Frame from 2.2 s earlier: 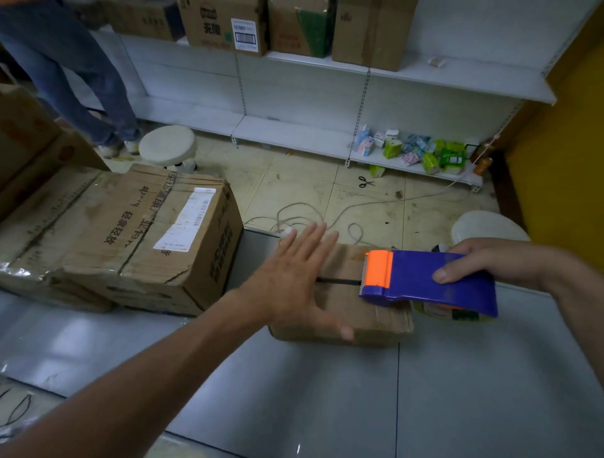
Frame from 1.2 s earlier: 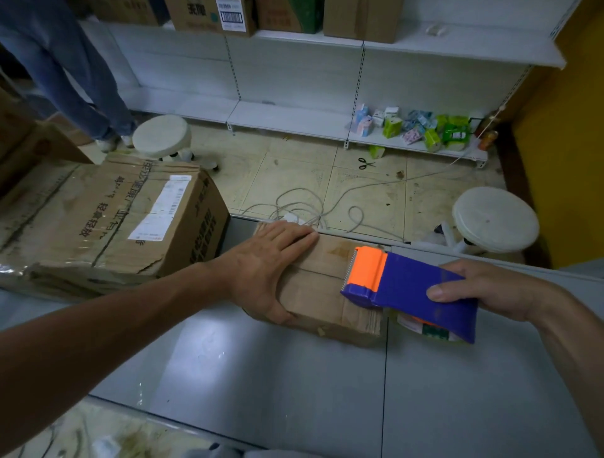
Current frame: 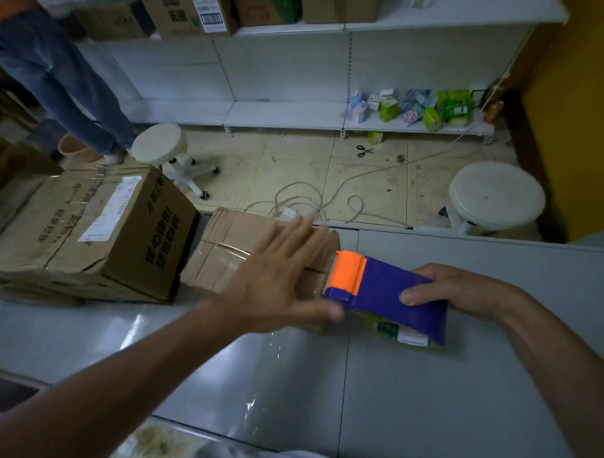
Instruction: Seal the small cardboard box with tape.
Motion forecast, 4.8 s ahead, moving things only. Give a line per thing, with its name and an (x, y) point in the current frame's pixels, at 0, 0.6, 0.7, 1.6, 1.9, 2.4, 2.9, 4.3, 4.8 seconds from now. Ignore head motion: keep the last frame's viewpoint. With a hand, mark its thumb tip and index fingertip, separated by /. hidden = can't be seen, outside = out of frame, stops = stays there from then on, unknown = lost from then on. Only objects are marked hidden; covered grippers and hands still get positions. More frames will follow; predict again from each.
small brown cardboard box: (253, 264) (253, 271) (253, 271) (252, 276) (254, 280) (243, 303) (231, 304) (225, 301) (232, 297)
blue and orange tape dispenser: (385, 294) (394, 296) (399, 299) (407, 310) (456, 307) (422, 303) (441, 312) stops
left hand: (337, 304)/(321, 222) (310, 325)/(318, 233) (307, 326)/(316, 234) (303, 331)/(315, 237) (302, 337)/(315, 240) (316, 356)/(316, 245) (311, 357)/(311, 252) (295, 333)/(289, 237) (231, 292)/(242, 240)
right hand: (404, 308)/(388, 305) (416, 312)/(394, 306) (425, 317)/(401, 312) (397, 320)/(411, 319) (419, 304)/(448, 295) (408, 342)/(438, 342) (333, 271)/(359, 241) (294, 223)/(301, 207) (276, 242)/(289, 230)

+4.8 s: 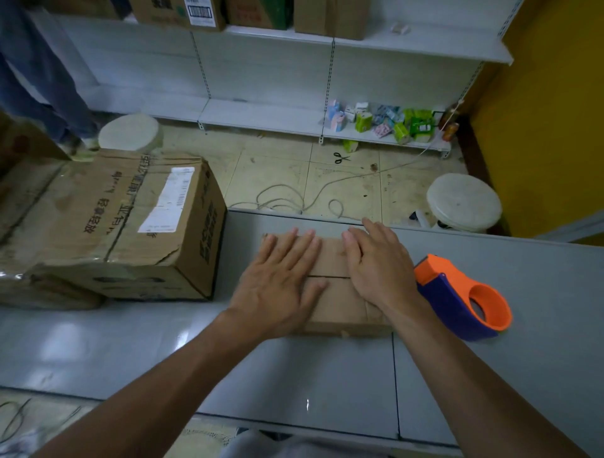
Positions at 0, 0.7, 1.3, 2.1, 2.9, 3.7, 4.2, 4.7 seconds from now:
small brown cardboard box: (326, 283) (326, 289) (319, 292) (309, 297) (322, 266) (340, 268) (343, 270) (336, 271)
blue and orange tape dispenser: (461, 297) (461, 297) (461, 297) (461, 297) (461, 297) (446, 290) (469, 287) (443, 350)
left hand: (325, 279)/(318, 232) (285, 251)/(261, 229) (290, 240)/(264, 202) (301, 231)/(289, 204) (312, 240)/(294, 209) (358, 259)/(333, 220) (359, 255)/(337, 218) (427, 322)/(414, 315)
right hand: (348, 234)/(348, 225) (341, 271)/(361, 218) (380, 257)/(376, 249) (318, 308)/(352, 266) (350, 268)/(373, 249) (442, 311)/(467, 312) (474, 301)/(476, 307) (535, 414)/(461, 362)

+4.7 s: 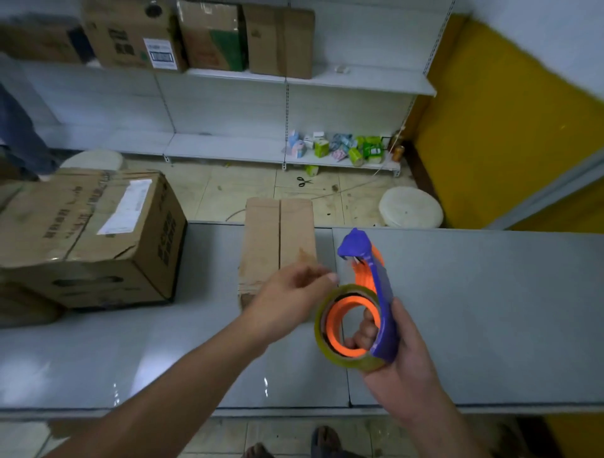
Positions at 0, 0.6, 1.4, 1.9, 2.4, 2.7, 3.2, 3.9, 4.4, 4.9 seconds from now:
small brown cardboard box: (278, 247) (278, 247) (278, 247) (278, 247) (278, 247) (278, 247) (278, 247) (278, 247) (289, 257) (289, 259)
blue and orange tape dispenser: (363, 304) (340, 303) (341, 318) (378, 285) (370, 284) (366, 290) (368, 291) (371, 294) (377, 297) (398, 297)
left hand: (340, 274)/(336, 275) (325, 271)/(334, 277) (259, 232)/(265, 236) (219, 283)/(222, 277) (226, 289)/(227, 285) (234, 289)/(236, 286) (235, 281)/(222, 285) (304, 227)/(300, 205) (309, 244)/(302, 219) (308, 244)/(302, 218)
right hand: (400, 312)/(368, 302) (359, 326)/(329, 317) (363, 340)/(348, 336) (389, 290)/(381, 292) (379, 287)/(374, 292) (369, 295)/(370, 299) (370, 296)/(371, 298) (372, 290)/(375, 298) (386, 293)/(381, 301) (405, 297)/(399, 302)

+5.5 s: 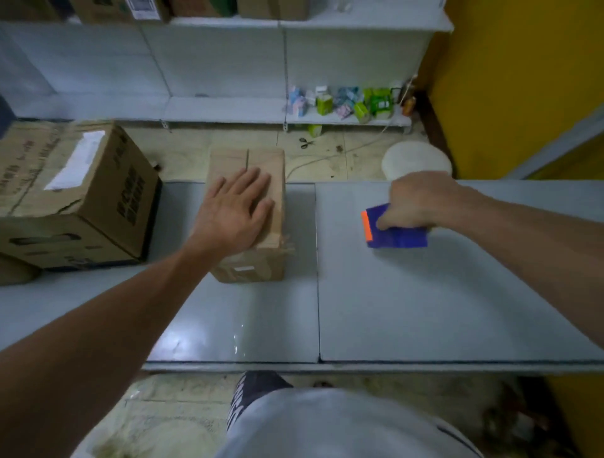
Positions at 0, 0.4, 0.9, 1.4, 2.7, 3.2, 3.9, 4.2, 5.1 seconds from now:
small brown cardboard box: (247, 214) (250, 216) (249, 210) (246, 207) (243, 209) (250, 212) (235, 213) (242, 231) (238, 227)
blue and orange tape dispenser: (394, 228) (373, 245) (381, 247) stops
left hand: (272, 197)/(268, 169) (273, 198)/(268, 171) (265, 189)/(269, 173) (249, 176)/(264, 168) (208, 245)/(204, 210) (187, 231)/(208, 217) (201, 211)/(213, 199) (205, 204)/(219, 195) (223, 185)/(217, 160)
right hand: (370, 216)/(393, 215) (367, 264)/(394, 264) (341, 229)/(343, 211) (279, 217)/(289, 203) (254, 214)/(282, 192) (287, 219)/(289, 204) (223, 246)/(262, 197) (259, 184)/(287, 149) (250, 211)/(276, 233)

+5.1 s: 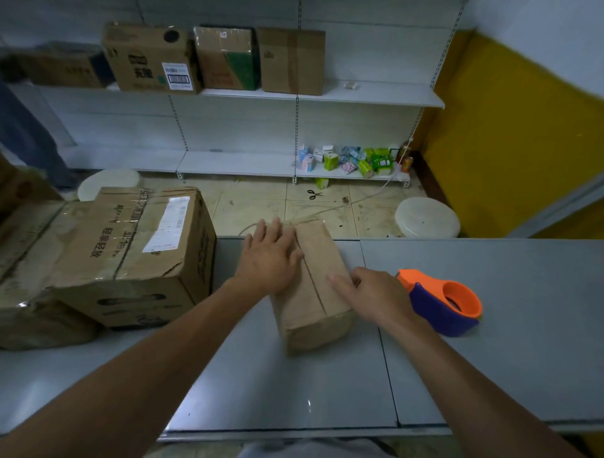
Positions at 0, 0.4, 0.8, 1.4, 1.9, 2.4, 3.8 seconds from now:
blue and orange tape dispenser: (440, 302) (427, 299) (423, 297) (454, 321) (417, 355) (426, 363) (415, 369)
left hand: (303, 246)/(291, 221) (333, 245)/(313, 216) (332, 246)/(310, 217) (335, 304)/(331, 255) (329, 315)/(327, 267) (366, 303)/(372, 303) (376, 372)/(375, 394)
right hand: (333, 270)/(353, 290) (428, 286)/(444, 286) (422, 310)/(446, 302) (453, 333)/(453, 332) (417, 375)/(412, 365) (491, 414)/(430, 380) (454, 381)/(418, 394)

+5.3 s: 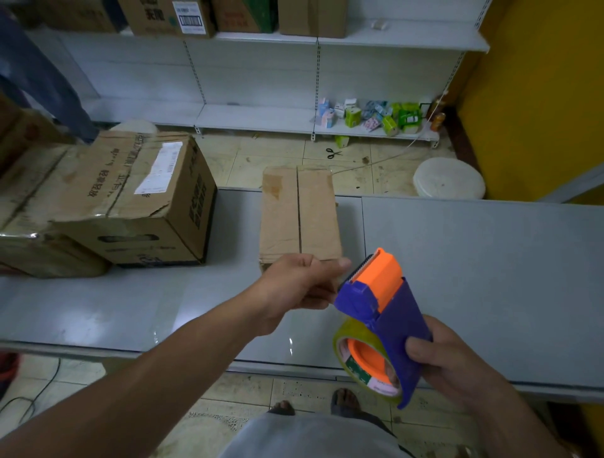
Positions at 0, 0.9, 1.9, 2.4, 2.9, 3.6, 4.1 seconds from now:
small brown cardboard box: (299, 224) (299, 224) (299, 224) (299, 224) (299, 224) (299, 224) (315, 222)
blue and orange tape dispenser: (382, 326) (417, 295) (414, 253) (399, 257) (413, 258) (417, 265) (418, 261)
left hand: (349, 262)/(332, 279) (265, 211)/(257, 198) (244, 258)/(236, 259) (258, 258)/(249, 244) (245, 244)/(237, 230) (315, 188)/(301, 156) (349, 226)/(342, 193)
right hand: (423, 372)/(379, 346) (423, 311)/(411, 300) (419, 262)/(414, 259) (403, 266)/(401, 263) (417, 269)/(415, 265) (420, 276)/(417, 272) (406, 266)/(418, 265)

